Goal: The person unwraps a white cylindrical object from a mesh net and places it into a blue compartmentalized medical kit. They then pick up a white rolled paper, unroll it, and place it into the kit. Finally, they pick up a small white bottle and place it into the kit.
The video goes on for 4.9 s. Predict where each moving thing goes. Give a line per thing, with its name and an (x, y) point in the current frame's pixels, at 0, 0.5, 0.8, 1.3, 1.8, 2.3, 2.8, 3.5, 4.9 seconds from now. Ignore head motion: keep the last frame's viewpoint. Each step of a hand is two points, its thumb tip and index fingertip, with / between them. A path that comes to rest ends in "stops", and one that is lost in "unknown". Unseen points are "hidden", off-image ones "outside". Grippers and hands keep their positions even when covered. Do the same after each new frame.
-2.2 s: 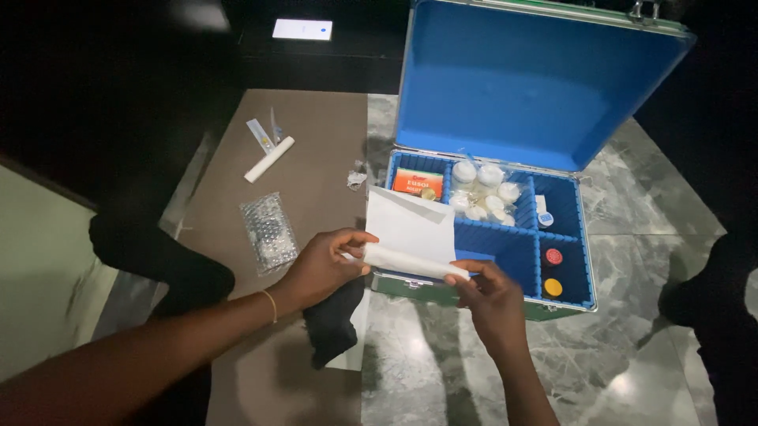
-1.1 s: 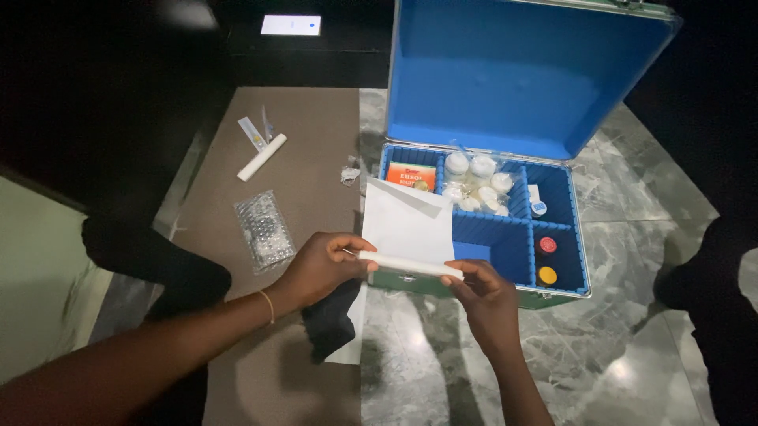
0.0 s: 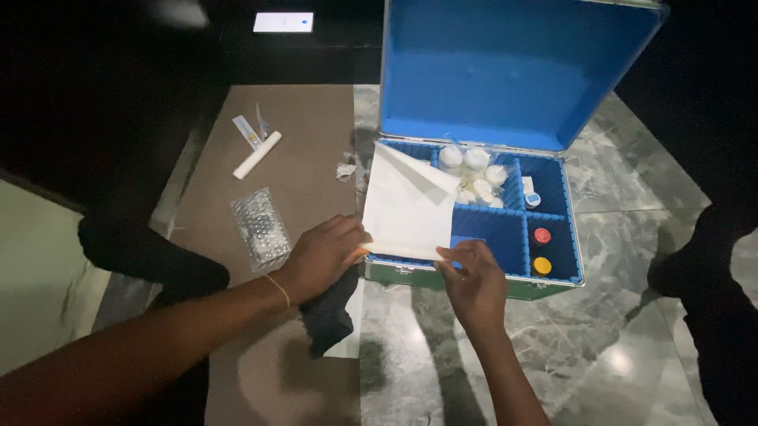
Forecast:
left hand: (361, 253)/(367, 241) (360, 262)/(365, 251) (361, 268)/(361, 256) (362, 269)/(360, 257) (364, 265)/(366, 256) (361, 264)/(362, 254) (361, 258)/(363, 252) (363, 253)/(365, 248) (362, 269)/(371, 250)

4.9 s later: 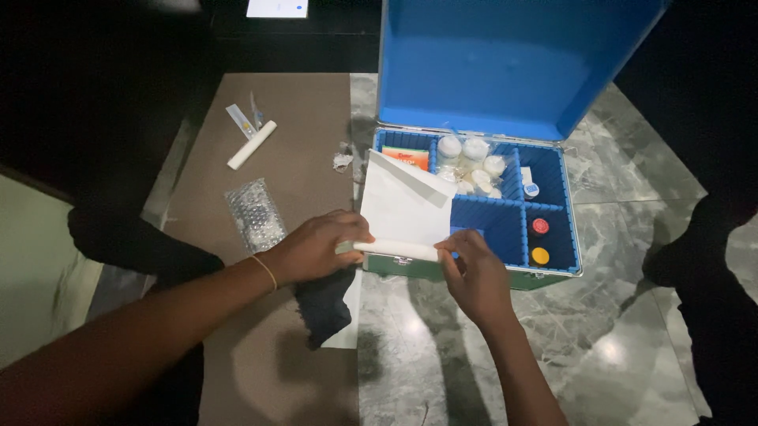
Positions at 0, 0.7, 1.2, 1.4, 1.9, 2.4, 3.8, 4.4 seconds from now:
left hand: (360, 261)/(370, 241) (359, 259)/(369, 243) (358, 258)/(368, 241) (357, 256)/(367, 242) (354, 253)/(366, 239) (355, 252)/(362, 242) (355, 249)/(365, 242) (352, 246)/(362, 243)

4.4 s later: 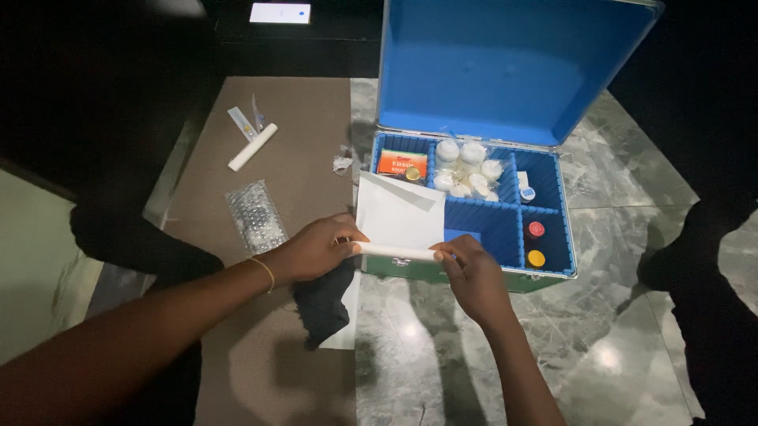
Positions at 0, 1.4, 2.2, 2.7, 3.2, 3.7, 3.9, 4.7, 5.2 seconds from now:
left hand: (352, 247)/(362, 244) (356, 245)/(367, 243) (357, 262)/(371, 242) stops

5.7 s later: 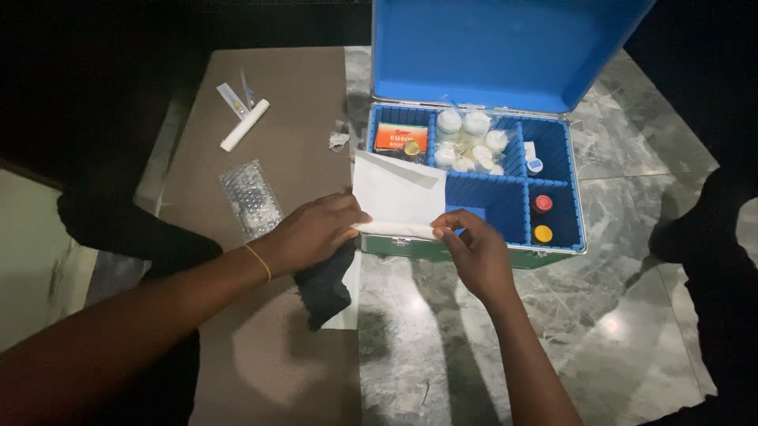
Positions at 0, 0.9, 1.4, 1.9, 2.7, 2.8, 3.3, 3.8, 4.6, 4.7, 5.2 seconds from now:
right hand: (437, 232)/(437, 228) (434, 245)/(437, 227) (433, 245)/(437, 227) (433, 248)/(436, 232) (431, 248)/(438, 233) (432, 247)/(437, 234) (437, 251)/(445, 237) (434, 248)/(435, 230) (426, 245)/(433, 228) (428, 244)/(433, 227) (431, 241)/(434, 230)

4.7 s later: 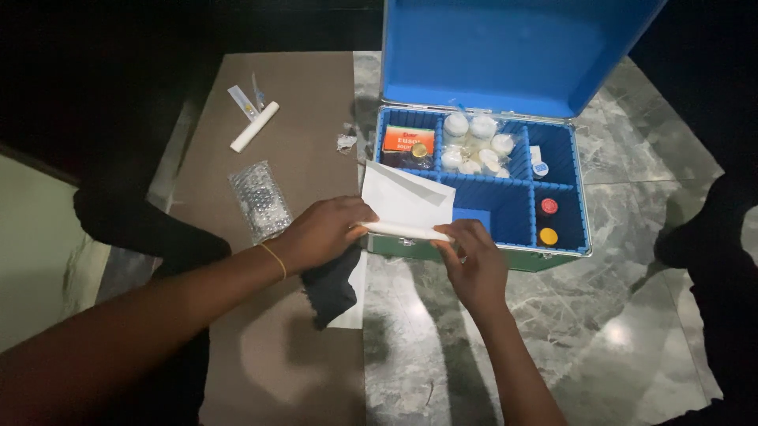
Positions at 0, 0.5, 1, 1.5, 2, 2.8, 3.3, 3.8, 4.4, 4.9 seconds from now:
right hand: (432, 243)/(438, 227) (435, 241)/(438, 230) (437, 236)/(444, 227) (443, 228)/(442, 226) (444, 232)/(439, 224) (439, 243)/(442, 223) stops

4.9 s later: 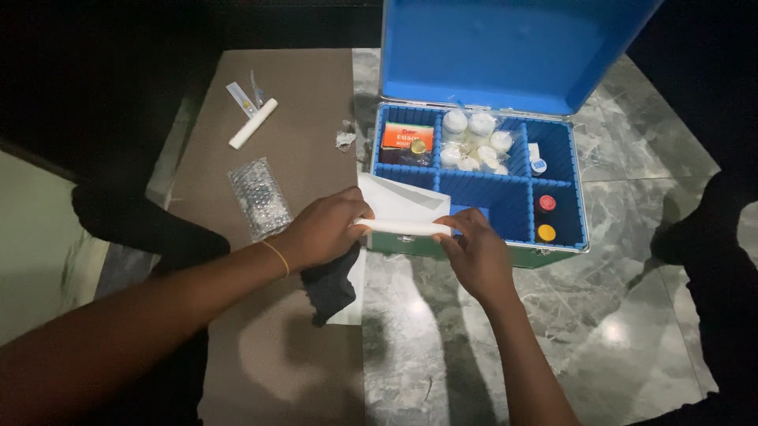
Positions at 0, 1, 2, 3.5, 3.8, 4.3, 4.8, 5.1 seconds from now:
left hand: (366, 232)/(367, 222) (365, 239)/(387, 221) (363, 233)/(369, 221) (366, 211)/(369, 209) (366, 208)/(371, 206) (367, 229)/(375, 212) stops
right hand: (435, 238)/(439, 223) (434, 236)/(437, 222) (435, 240)/(435, 224) (438, 221)/(439, 217) (437, 220)/(438, 215) (428, 231)/(429, 215) stops

